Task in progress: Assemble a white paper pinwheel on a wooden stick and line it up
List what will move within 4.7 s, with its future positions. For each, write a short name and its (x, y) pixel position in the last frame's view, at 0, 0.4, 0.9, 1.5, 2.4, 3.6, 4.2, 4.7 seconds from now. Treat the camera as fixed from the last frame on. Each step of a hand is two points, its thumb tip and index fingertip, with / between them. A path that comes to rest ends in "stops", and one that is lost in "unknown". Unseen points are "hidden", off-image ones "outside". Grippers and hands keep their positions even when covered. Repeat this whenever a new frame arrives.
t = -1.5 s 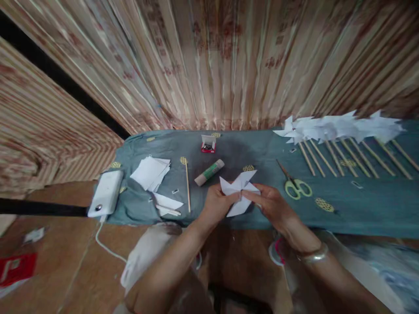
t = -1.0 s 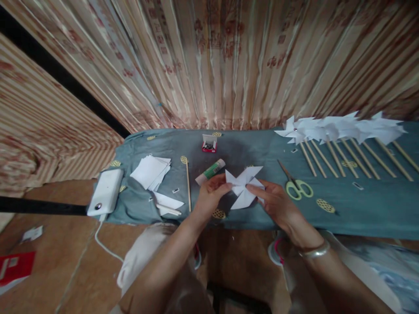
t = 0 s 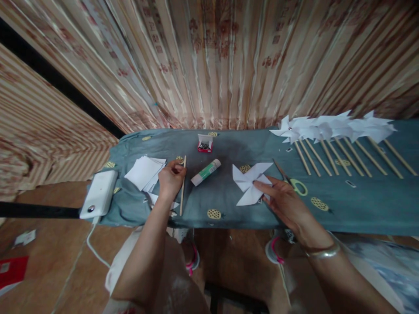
white paper pinwheel: (252, 182) (260, 195) (250, 225) (245, 215) (247, 215) (250, 213) (245, 210) (240, 211)
wooden stick: (183, 186) (223, 211) (233, 239) (233, 237) (231, 247) (233, 238) (231, 253) (231, 254)
left hand: (185, 169)/(183, 162) (233, 196)/(232, 194) (245, 221)/(242, 221) (244, 219)/(242, 224) (241, 226)/(239, 230) (246, 219)/(247, 226) (247, 225)/(246, 229) (241, 227)/(241, 228)
right hand: (253, 183)/(250, 178) (260, 196)/(255, 190) (261, 222)/(256, 220) (260, 213)/(248, 210) (262, 213)/(251, 210) (253, 209)/(251, 215) (248, 208)/(248, 210) (245, 210)/(248, 210)

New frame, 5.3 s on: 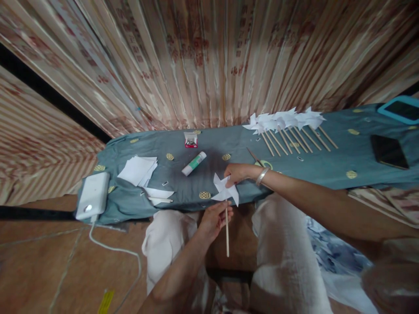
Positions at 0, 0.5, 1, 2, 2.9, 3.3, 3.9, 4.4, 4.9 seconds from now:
white paper pinwheel: (226, 189) (226, 189) (225, 189) hidden (227, 182) (229, 177) (230, 176) (231, 176) (229, 172)
wooden stick: (227, 222) (234, 222) (234, 221) (235, 221) (233, 217) (233, 210) (236, 209) (236, 210) (232, 205)
left hand: (229, 201)/(231, 203) (234, 201)/(234, 204) (234, 202)/(234, 204) (233, 201)/(235, 204) (233, 196)/(234, 199) (234, 192)/(235, 194) (238, 190)/(236, 193) (239, 191)/(237, 194) (235, 194)/(234, 194)

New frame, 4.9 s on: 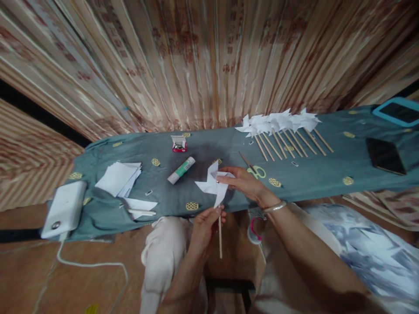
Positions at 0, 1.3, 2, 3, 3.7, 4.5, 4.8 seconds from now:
white paper pinwheel: (217, 183) (219, 147) stops
wooden stick: (220, 221) (217, 178) stops
left hand: (223, 209)/(223, 207) (221, 169)/(220, 169) stops
right hand: (217, 178)/(215, 174) (223, 151)/(224, 147) (231, 146)/(229, 148) (227, 152)/(232, 157) (223, 156)/(226, 157) (221, 158)/(223, 159) (218, 160)/(222, 161)

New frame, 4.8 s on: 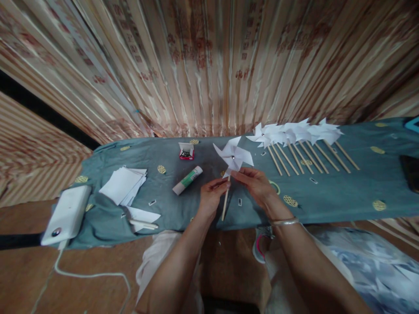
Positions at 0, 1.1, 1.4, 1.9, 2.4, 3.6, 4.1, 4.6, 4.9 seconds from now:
right hand: (230, 175)/(234, 175) (253, 159)/(254, 161) (249, 160)/(251, 163) (245, 163)/(247, 166) (243, 164)/(245, 167) (255, 157)/(256, 159) (251, 160)/(251, 163) (246, 164)/(247, 165) (244, 165)/(244, 166)

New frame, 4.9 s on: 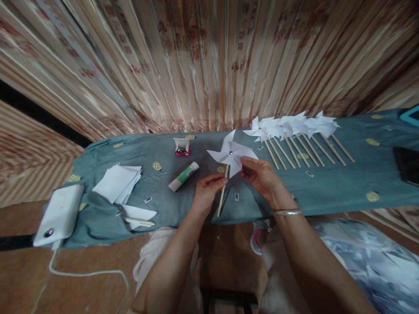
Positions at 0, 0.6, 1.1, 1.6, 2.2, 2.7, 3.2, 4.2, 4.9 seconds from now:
right hand: (240, 160)/(240, 161) (233, 163)/(236, 164) (232, 163)/(233, 164) (254, 145)/(244, 158) (244, 153)/(241, 157) (243, 155)/(240, 158) (240, 158)/(241, 165) (261, 151)/(260, 157) (255, 155)/(256, 163)

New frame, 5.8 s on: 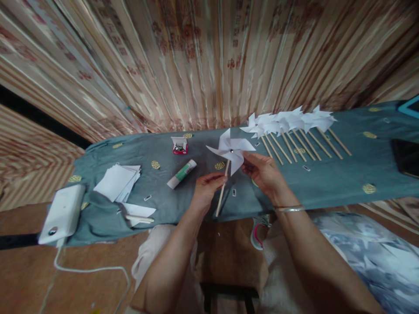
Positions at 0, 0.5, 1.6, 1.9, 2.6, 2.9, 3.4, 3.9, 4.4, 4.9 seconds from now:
white paper pinwheel: (231, 151) (230, 150) (230, 151) (230, 150) (225, 149) (224, 147) (225, 148) (223, 142) (219, 138) (241, 116)
wooden stick: (223, 185) (223, 184) (222, 185) (222, 184) (220, 183) (221, 183) (222, 182) (223, 178) (223, 176) (250, 150)
left hand: (230, 178)/(226, 176) (229, 177)/(225, 174) (229, 178)/(224, 175) (229, 178)/(224, 175) (226, 175)/(222, 173) (226, 174)/(221, 173) (228, 174)/(223, 173) (226, 171)/(223, 168) (225, 169)/(221, 167) (230, 169)/(225, 163)
right hand: (243, 154)/(244, 159) (239, 157)/(239, 162) (250, 150)/(251, 152) (247, 153)/(250, 155) (238, 160)/(241, 164) (231, 163)/(237, 168) (226, 165)/(233, 171) (223, 179)/(227, 183) (219, 189)/(224, 193) (247, 157)/(252, 164)

